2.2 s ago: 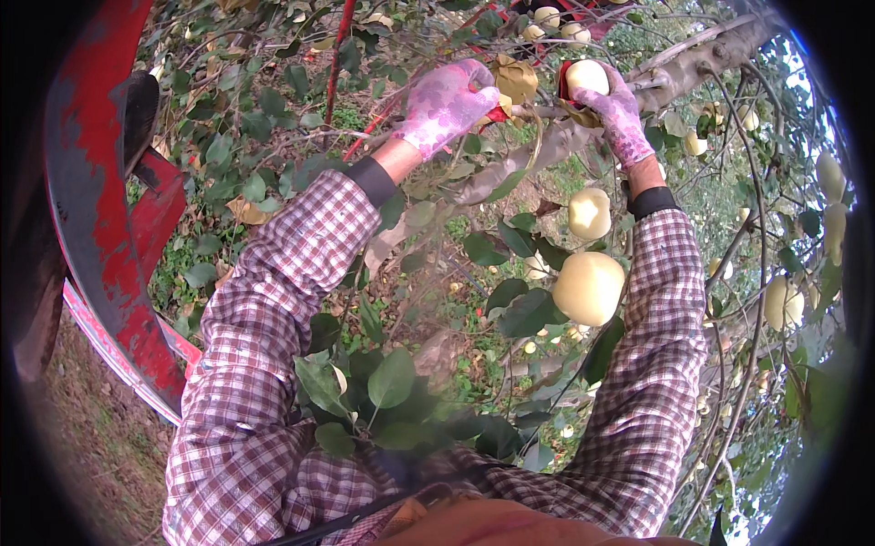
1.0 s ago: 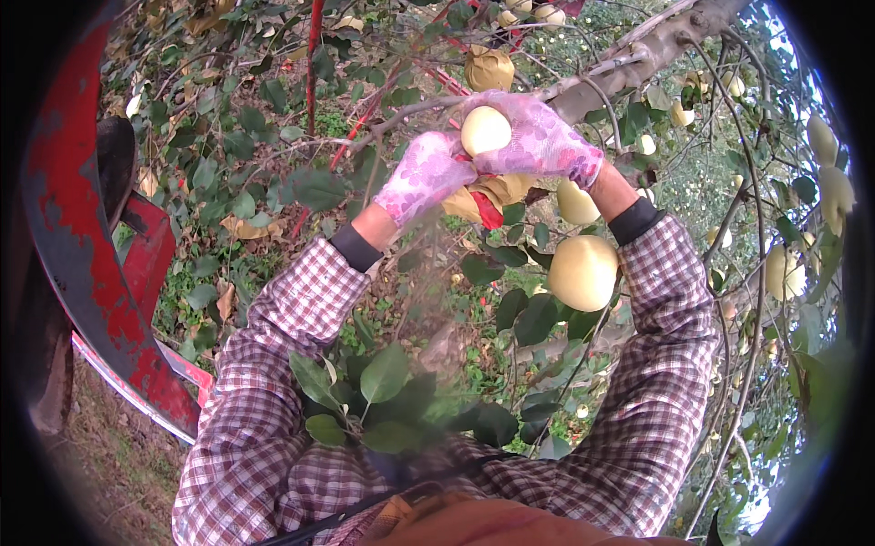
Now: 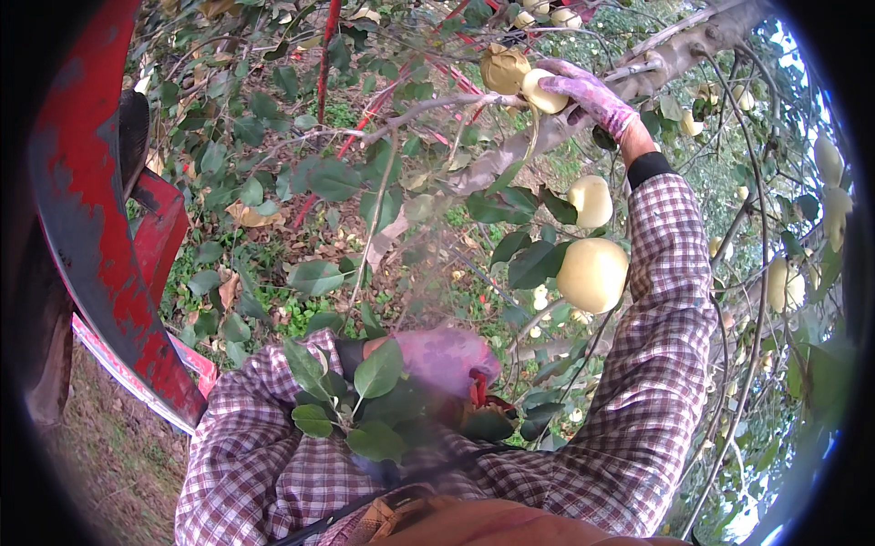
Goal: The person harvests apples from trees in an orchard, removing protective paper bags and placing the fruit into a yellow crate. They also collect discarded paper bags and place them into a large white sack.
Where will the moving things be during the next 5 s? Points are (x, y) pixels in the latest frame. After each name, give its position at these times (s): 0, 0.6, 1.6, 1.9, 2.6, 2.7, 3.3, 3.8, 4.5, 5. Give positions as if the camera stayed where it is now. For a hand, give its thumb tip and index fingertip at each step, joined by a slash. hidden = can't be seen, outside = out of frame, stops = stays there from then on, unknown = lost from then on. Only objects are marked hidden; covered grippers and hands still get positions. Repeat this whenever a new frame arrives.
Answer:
brown paper bag with red lining: (503, 68) (503, 68) (503, 68) (507, 114) (503, 119) (493, 116) (475, 91) (428, 65) (468, 55) (508, 16)
left hand: (441, 403)/(459, 391) (487, 428)/(486, 423) (452, 44)/(451, 42) (478, 67)/(479, 51) (480, 57)/(480, 43) (472, 53)/(473, 42) (399, 77)/(386, 77) (338, 52)/(333, 57) (471, 91)/(473, 76) (514, 110)/(521, 68)
right hand: (542, 79)/(536, 62) (568, 65)/(570, 63) (529, 70)/(530, 65) (511, 75)/(523, 64) (520, 78)/(528, 72) (518, 80)/(528, 75) (544, 99)/(542, 89) (555, 76)/(553, 73) (479, 126)/(464, 96) (495, 76)/(480, 53)

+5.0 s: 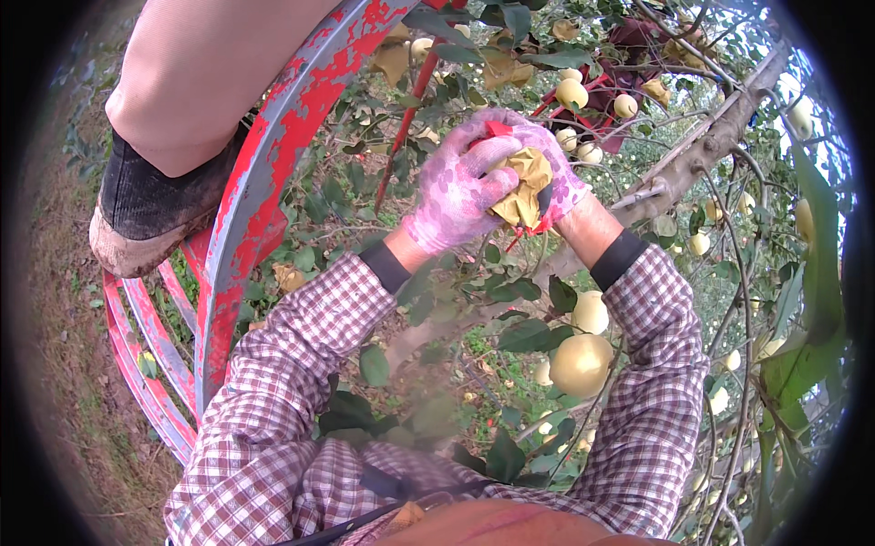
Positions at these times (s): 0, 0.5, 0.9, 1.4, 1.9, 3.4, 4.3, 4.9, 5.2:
brown paper bag with red lining: (520, 187) (458, 124) (487, 98) (502, 94) (489, 106) (500, 102) (506, 184) (527, 180) (514, 117)
brown paper bag with red lining: (503, 68) (503, 68) (503, 68) hidden hidden (532, 40) (563, 125) (510, 82) (492, 53)
left hand: (515, 194)/(522, 159) (469, 65)/(463, 48) (484, 59)/(496, 42) (519, 43)/(516, 39) (527, 51)/(519, 48) (527, 41)/(510, 37) (548, 151)/(561, 136) (518, 94)/(537, 104) (496, 32)/(490, 37)
right hand: (493, 160)/(474, 132) (545, 57)/(545, 42) (572, 77)/(569, 61) (560, 63)/(553, 50) (543, 61)/(566, 46) (547, 63)/(552, 46) (589, 101)/(581, 91) (528, 109)/(531, 101) (555, 34)/(551, 32)

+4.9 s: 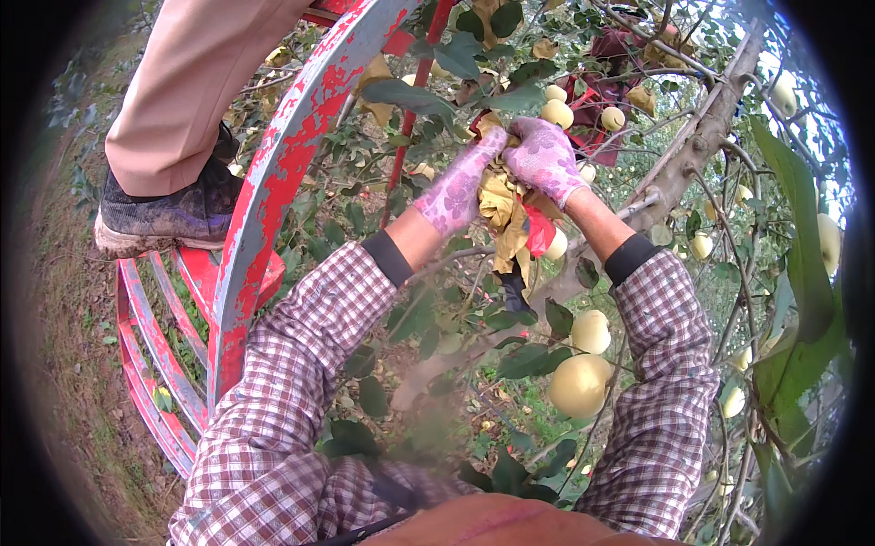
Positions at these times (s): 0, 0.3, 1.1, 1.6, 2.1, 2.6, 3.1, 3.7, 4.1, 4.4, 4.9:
brown paper bag with red lining: (511, 225) (494, 164) (484, 181) (456, 58) (476, 69) (480, 74) (431, 116) (467, 111) (516, 99) (493, 105) (440, 104)
brown paper bag with red lining: (492, 143) (479, 116) (483, 128) hidden hidden hidden hidden hidden hidden hidden hidden
brown paper bag with red lining: hidden hidden hidden (510, 10) (527, 14) (514, 12) (507, 28) (543, 13) (552, 14) (542, 11) (513, 45)
left hand: (496, 139)/(516, 145) (470, 76)/(463, 80) (484, 82)/(476, 83) outside (501, 13)/(495, 11) (492, 10)/(478, 8) (455, 59)/(440, 59) (531, 34)/(529, 21) (535, 18)/(533, 12) (521, 18)/(514, 10) (462, 48)/(451, 44)
right hand: (508, 153)/(510, 141) (530, 69)/(525, 66) (499, 7)/(505, 0) (536, 10)/outside (532, 18)/(529, 12) (545, 23)/(552, 24) (548, 40)/(549, 45) (549, 18)/(553, 5) (560, 23)/(559, 6) (559, 19)/(560, 7) (565, 66)/(569, 55)

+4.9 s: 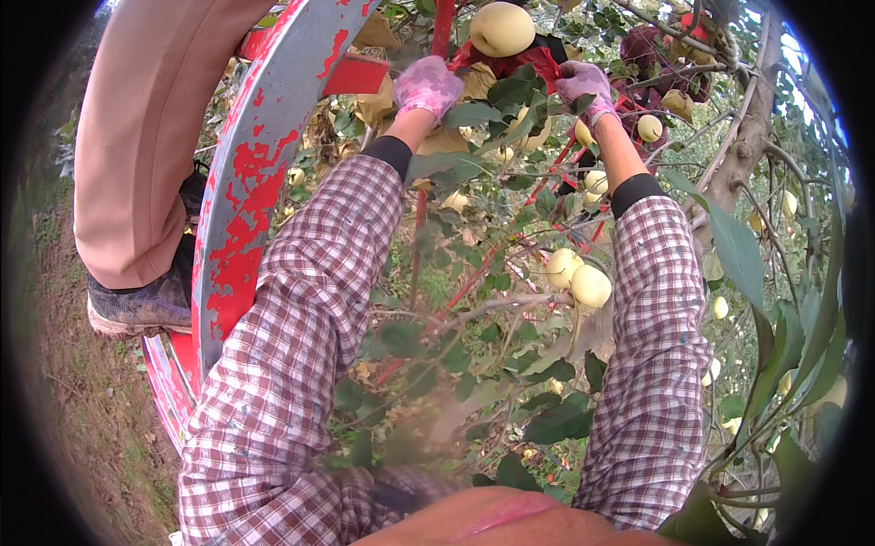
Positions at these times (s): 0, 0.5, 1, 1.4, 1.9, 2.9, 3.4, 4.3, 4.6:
brown paper bag with red lining: (444, 134) (493, 189) (498, 403) (481, 488) (431, 478) outside outside hidden hidden
brown paper bag with red lining: (509, 66) (557, 59) (497, 266) (517, 409) (459, 455) outside outside hidden hidden
large white woven sack: hidden hidden hidden (470, 545) (470, 545) (470, 545) outside outside outside
left hand: (457, 75)/(448, 72) (528, 88)/(519, 79) (560, 330)/(564, 302) (540, 454)/(556, 437) (456, 449)/(491, 429) (321, 545)/(328, 544) outside/(353, 536) (372, 514)/(375, 510) (372, 521)/(374, 515)
right hand: (564, 79)/(568, 67) (558, 55)/(562, 43) (512, 251)/(498, 245) (547, 429)/(533, 418) (463, 451)/(454, 430) outside outside outside outside

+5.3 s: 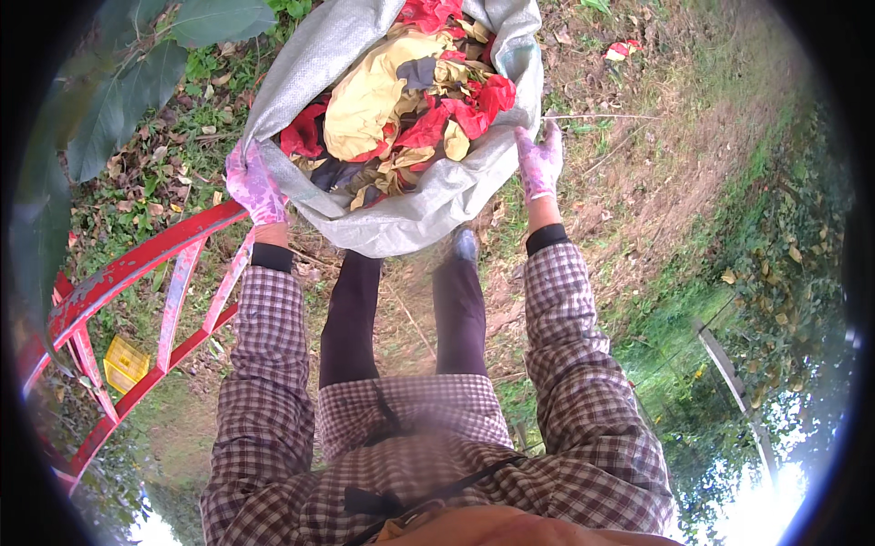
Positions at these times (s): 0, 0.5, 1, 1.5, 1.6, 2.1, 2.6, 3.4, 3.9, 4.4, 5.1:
large white woven sack: (396, 123) (593, 402) hidden outside outside outside outside (171, 529) (117, 492) (64, 447) (59, 361)
left hand: (253, 142)/(249, 134) (284, 158)/(278, 138) (452, 540)/(456, 481) outside outside/(382, 544) (344, 540)/(334, 531) (320, 536)/(313, 526) (177, 513)/(169, 507) (113, 461)/(110, 457) (62, 415)/(60, 409) (74, 364)/(79, 360)
right hand: (519, 133)/(533, 123) (628, 199)/(629, 168) (724, 472)/(746, 440) outside outside outside (258, 513)/(255, 509) (140, 511)/(134, 508) (100, 460)/(101, 458) (59, 403)/(58, 402) (82, 306)/(83, 301)

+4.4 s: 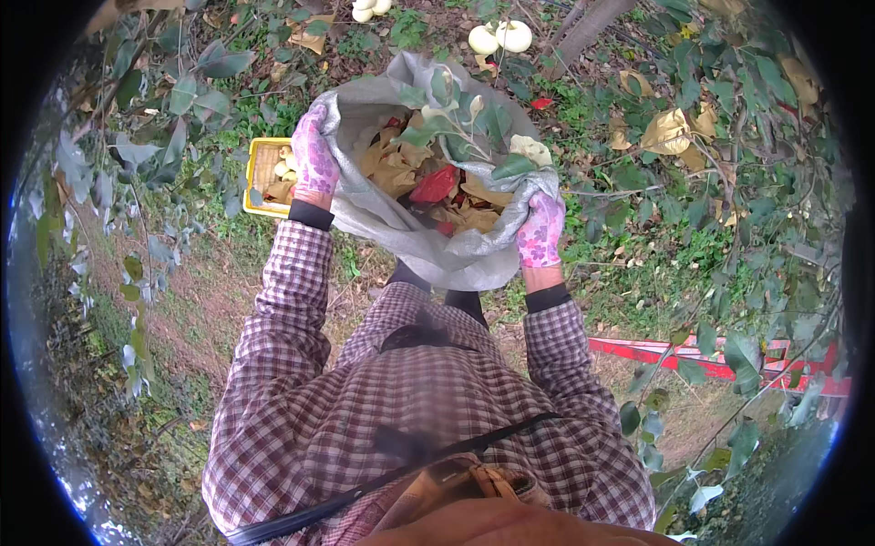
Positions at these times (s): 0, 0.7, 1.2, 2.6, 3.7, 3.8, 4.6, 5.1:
large white woven sack: (431, 175) (473, 145) (482, 237) stops
brown paper bag with red lining: (666, 132) (666, 132) (666, 132) (700, 270) (676, 241) (677, 243) (691, 267) (656, 247)
left hand: (314, 109)/(322, 101) (364, 136)/(361, 144) (336, 199)/(329, 207) (703, 273)/(704, 262) (678, 206)/(665, 203) (675, 213)/(662, 208) (705, 262)/(704, 244) (661, 236)/(662, 238)
right hand: (530, 194)/(527, 189) (534, 198)/(533, 196) (590, 299)/(590, 295) (698, 282)/(703, 284) (689, 287)/(690, 291) (689, 288)/(690, 292) (688, 298)/(689, 300) (681, 295)/(683, 297)

